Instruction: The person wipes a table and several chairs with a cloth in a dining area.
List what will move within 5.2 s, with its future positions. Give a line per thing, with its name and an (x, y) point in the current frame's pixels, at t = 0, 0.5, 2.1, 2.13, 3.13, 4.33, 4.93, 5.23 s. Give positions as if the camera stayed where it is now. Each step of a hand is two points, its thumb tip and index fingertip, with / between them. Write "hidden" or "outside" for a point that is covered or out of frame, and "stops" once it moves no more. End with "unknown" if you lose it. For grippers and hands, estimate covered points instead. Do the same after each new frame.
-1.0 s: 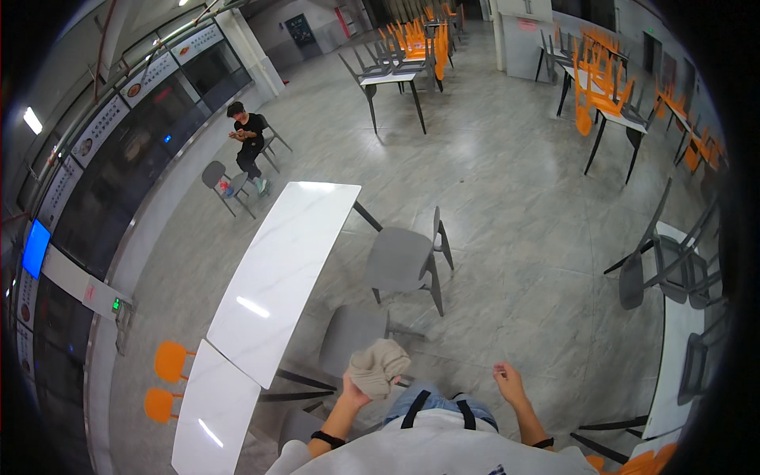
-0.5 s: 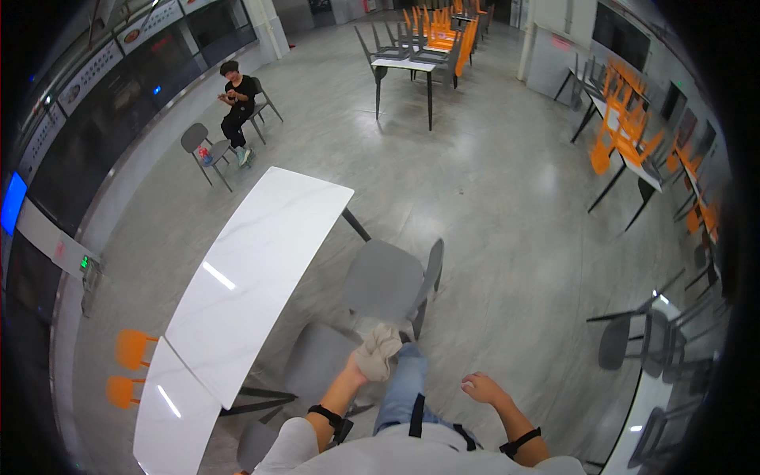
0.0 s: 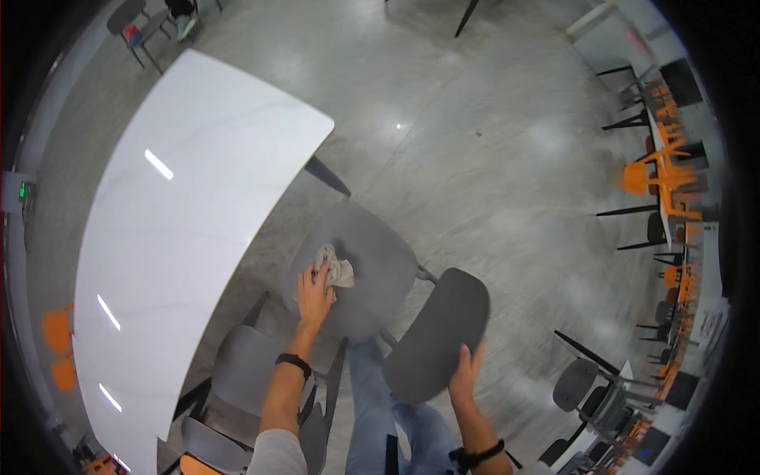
beige cleaning cloth: (334, 268) (351, 230) (325, 269) (325, 259) (408, 279) (391, 340) (394, 357) (447, 291)
left hand: (329, 288)/(327, 264) (354, 246)/(351, 221) (320, 282)/(322, 268) (323, 274)/(324, 260) (406, 291)/(406, 288) (400, 356)/(402, 339) (406, 363)/(405, 350) (454, 307)/(446, 293)
right hand: (463, 348)/(482, 329) (479, 368)/(487, 358) (481, 372)/(484, 362) (481, 372)/(484, 362) (475, 373)/(479, 363) (486, 357)/(468, 345) (509, 379)/(500, 369) (525, 379)/(517, 370)

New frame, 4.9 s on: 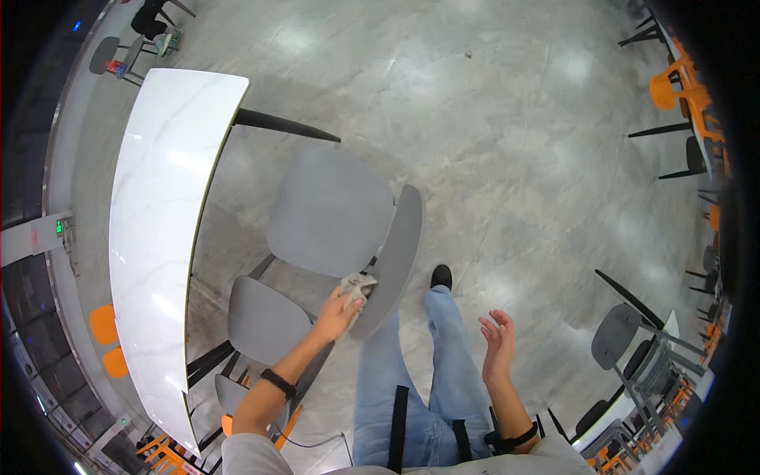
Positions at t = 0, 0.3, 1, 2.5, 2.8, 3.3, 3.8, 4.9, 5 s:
beige cleaning cloth: (356, 290) (398, 211) (287, 446) (444, 249) (494, 97) (266, 14) (132, 93) (120, 113) (120, 113)
left hand: (368, 296)/(372, 283) (404, 228)/(402, 214) (260, 460)/(267, 436) (479, 267)/(434, 222) (546, 122)/(512, 106) (287, 19)/(276, 38) (132, 88)/(130, 100) (563, 244)/(548, 236) (567, 252)/(553, 243)
right hand: (503, 323)/(496, 310) (523, 324)/(515, 313) (436, 396)/(421, 377) (602, 215)/(595, 203) (544, 139)/(494, 92) outside/(306, 1) outside (238, 122)/(239, 127) (244, 141)/(244, 149)

